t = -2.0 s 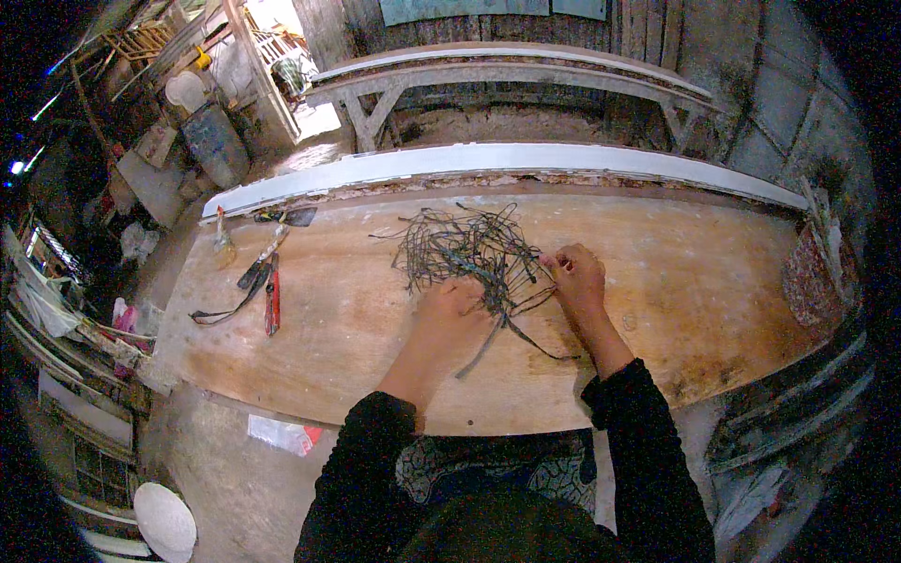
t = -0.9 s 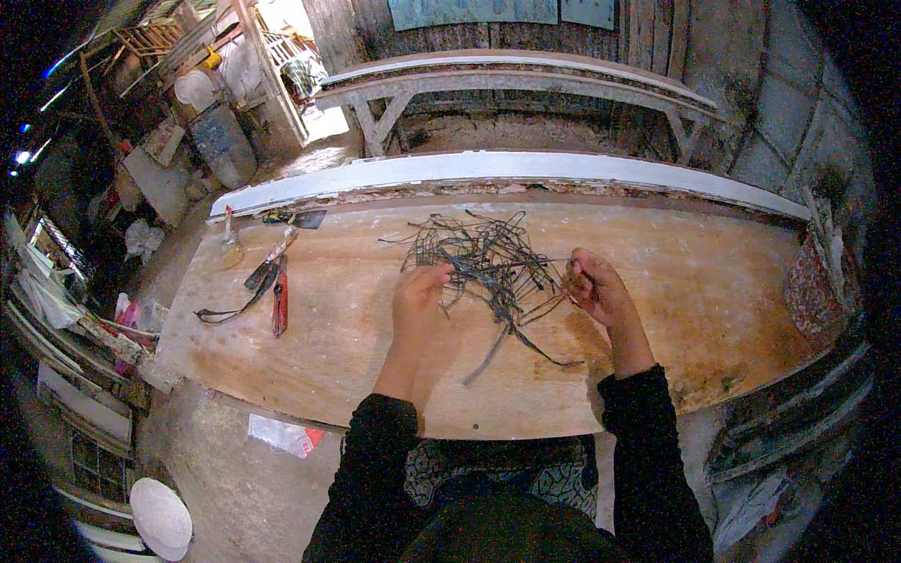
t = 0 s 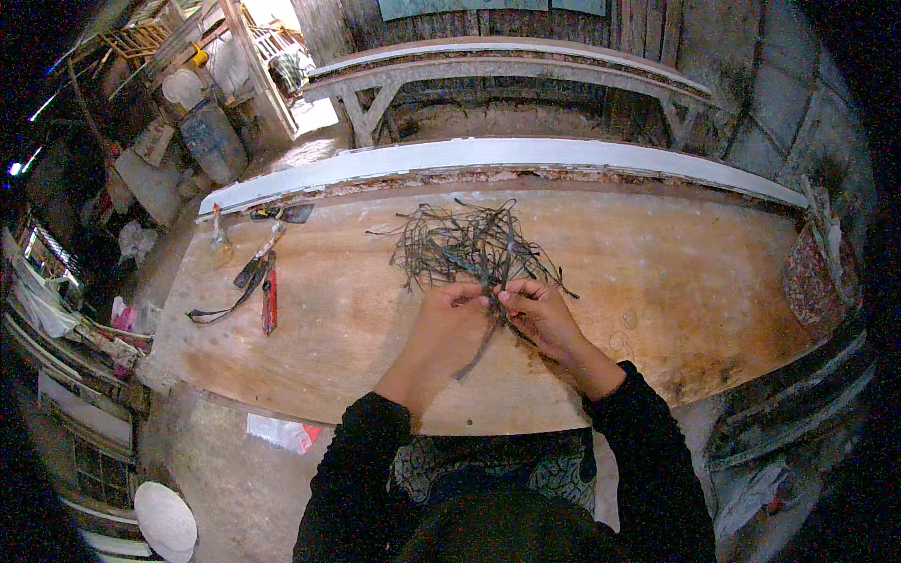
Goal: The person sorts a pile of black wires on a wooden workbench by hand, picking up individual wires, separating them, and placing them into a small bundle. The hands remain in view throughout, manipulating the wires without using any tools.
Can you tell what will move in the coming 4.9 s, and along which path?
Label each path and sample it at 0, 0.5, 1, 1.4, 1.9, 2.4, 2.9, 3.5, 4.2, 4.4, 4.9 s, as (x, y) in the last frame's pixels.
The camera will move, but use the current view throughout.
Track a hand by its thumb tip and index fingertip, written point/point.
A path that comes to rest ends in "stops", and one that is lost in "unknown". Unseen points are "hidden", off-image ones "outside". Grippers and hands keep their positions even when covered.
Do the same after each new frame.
left hand: (490, 301)/(493, 299) (499, 313)/(496, 295) (490, 302)/(491, 299) (484, 295)/(484, 293) (486, 297)/(484, 291) (486, 298)/(479, 292) (485, 298)/(475, 293) (490, 303)/(482, 297) (490, 299)/(485, 292) (492, 302)/(479, 294) (495, 307)/(488, 295)
right hand: (503, 296)/(502, 293) (498, 301)/(504, 301) (492, 306)/(503, 305) (493, 317)/(488, 313) (503, 295)/(506, 298) (498, 306)/(495, 302) (499, 299)/(502, 304) (501, 299)/(499, 295) (508, 308)/(508, 302) (508, 318)/(504, 312) (503, 300)/(505, 299)

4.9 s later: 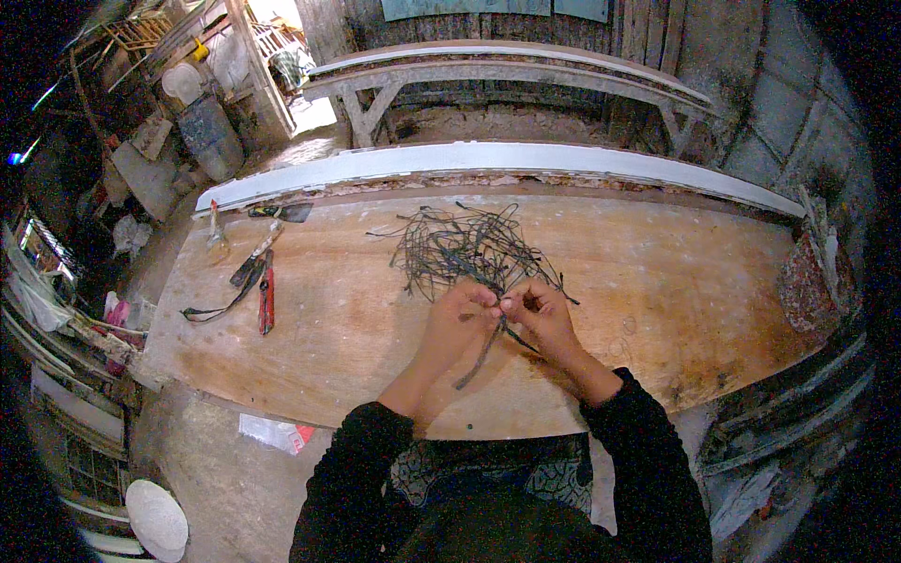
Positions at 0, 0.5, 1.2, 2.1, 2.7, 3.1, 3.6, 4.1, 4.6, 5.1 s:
right hand: (504, 304)/(507, 304) (503, 307)/(506, 305) (503, 304)/(508, 302) (500, 312)/(502, 306) (506, 306)/(500, 309) (509, 305)/(502, 304) (504, 309)/(505, 309) (500, 311)/(502, 309) (506, 315)/(521, 308) (522, 295)/(525, 283)

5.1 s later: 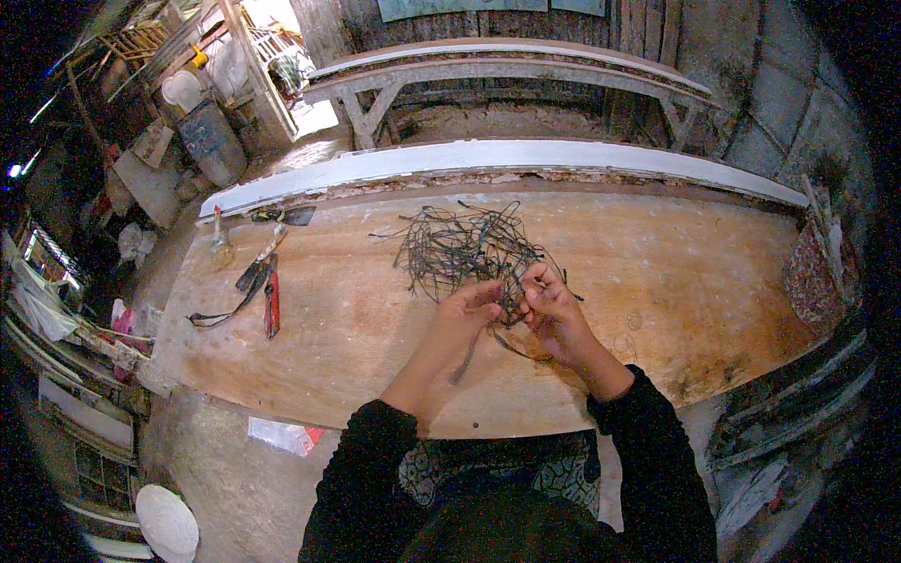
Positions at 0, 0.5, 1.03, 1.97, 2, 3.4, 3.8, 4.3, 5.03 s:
small bundle of black wires: (510, 298) (507, 298) (486, 299) (499, 296) (498, 295) (473, 309) (506, 305) (487, 303) (520, 302)
left hand: (502, 310)/(503, 289) (498, 312)/(499, 310) (456, 283)/(454, 281) (490, 314)/(486, 311) (482, 305)/(478, 303) (454, 285)/(452, 282) (499, 319)/(495, 318) (454, 280)/(451, 282) (508, 345)/(508, 337)
right hand: (525, 293)/(528, 281) (509, 301)/(509, 287) (513, 306)/(502, 296) (541, 282)/(545, 272) (535, 287)/(538, 277) (496, 341)/(489, 332) (521, 293)/(527, 289) (501, 325)/(500, 318) (529, 279)/(529, 267)

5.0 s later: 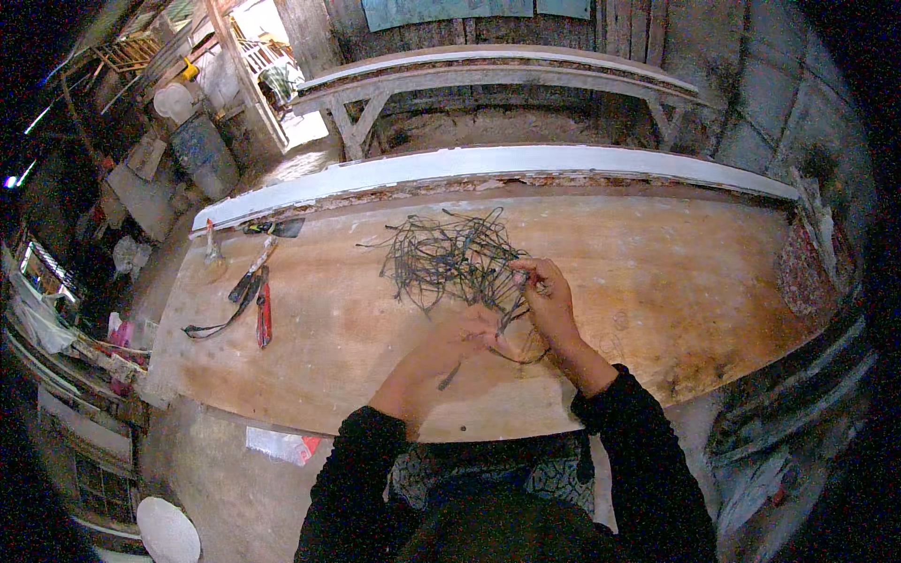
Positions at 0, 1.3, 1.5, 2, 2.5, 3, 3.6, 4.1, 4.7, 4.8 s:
small bundle of black wires: (504, 307) (495, 309) (497, 311) (478, 307) (465, 315) (500, 305) (486, 302) (460, 310) (477, 307) (484, 303)
left hand: (494, 350)/(494, 342) (486, 329)/(484, 323) (507, 353)/(495, 349) (445, 290)/(440, 291) (448, 296)/(450, 292) (504, 339)/(499, 343) (472, 297)/(467, 301) (436, 283)/(428, 290) (455, 293)/(452, 293) (471, 303)/(471, 304)
right hand: (513, 284)/(513, 272) (508, 296)/(511, 293) (508, 288)/(509, 283) (502, 302)/(505, 299) (476, 358)/(476, 348) (518, 287)/(517, 280) (512, 284)/(513, 281) (477, 341)/(470, 335) (490, 319)/(500, 315) (501, 302)/(511, 300)

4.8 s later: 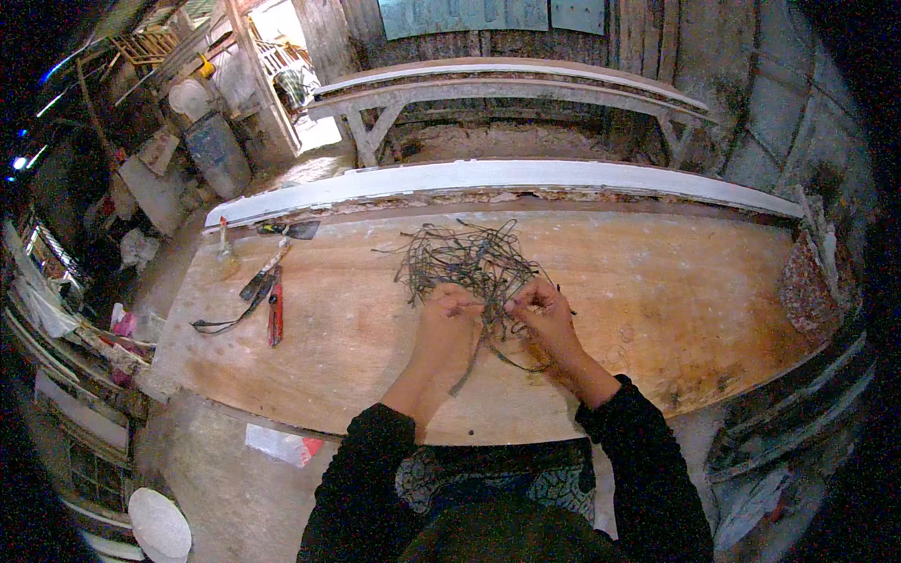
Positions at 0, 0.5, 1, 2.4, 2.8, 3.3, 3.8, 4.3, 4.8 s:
small bundle of black wires: (494, 311) (511, 306) (483, 310) (486, 300) (487, 282) (503, 272) (503, 296) (498, 304) (500, 306)
left hand: (482, 310)/(481, 311) (510, 340)/(507, 345) (440, 287)/(441, 289) (453, 293)/(455, 286) (428, 279)/(433, 273) (445, 297)/(444, 290) (483, 311)/(484, 310) (492, 320)/(497, 311) (493, 317)/(495, 312)
right hand: (511, 310)/(521, 309) (523, 290)/(526, 287) (493, 335)/(500, 331) (509, 310)/(508, 307) (546, 277)/(546, 293) (610, 240)/(596, 235) (512, 301)/(516, 300) (500, 315)/(509, 318) (498, 318)/(508, 311)

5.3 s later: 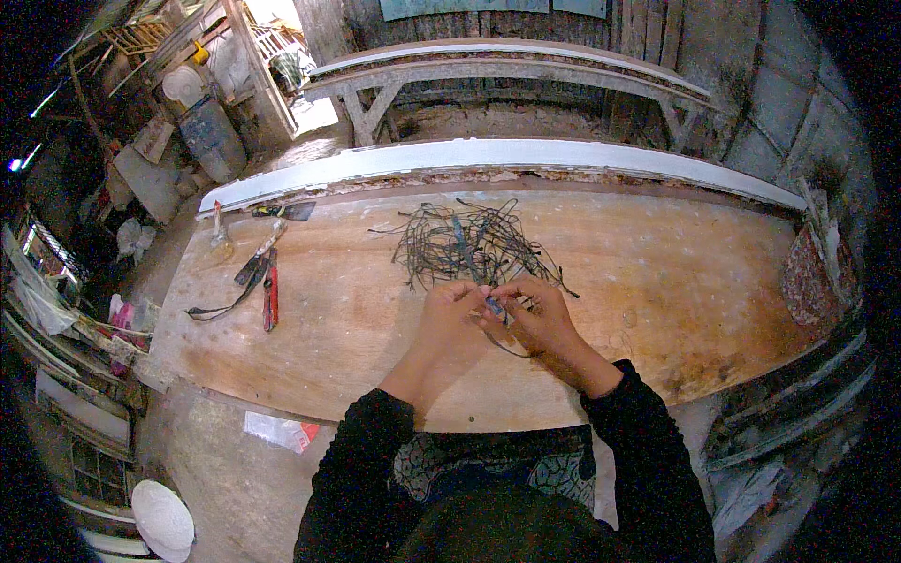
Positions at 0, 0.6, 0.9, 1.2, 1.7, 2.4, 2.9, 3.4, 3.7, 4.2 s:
small bundle of black wires: (490, 297) (493, 285) (505, 262) (500, 267) (520, 274) (517, 290) stops
left hand: (485, 289)/(489, 297) (489, 283)/(488, 290) (505, 261)/(505, 269) (500, 270)/(497, 274) (513, 278)/(508, 275) (512, 281)/(508, 280) (518, 286)/(515, 263) (523, 289)/(517, 261) (521, 287)/(511, 247) (512, 280)/(500, 253)
right hand: (500, 303)/(498, 299) (506, 288)/(505, 287) (518, 279)/(515, 276) (513, 282)/(512, 288) (524, 279)/(522, 282) (521, 296)/(518, 289) (526, 281)/(528, 279) (528, 276)/(526, 274) (524, 281)/(524, 276) (521, 280)/(522, 282)

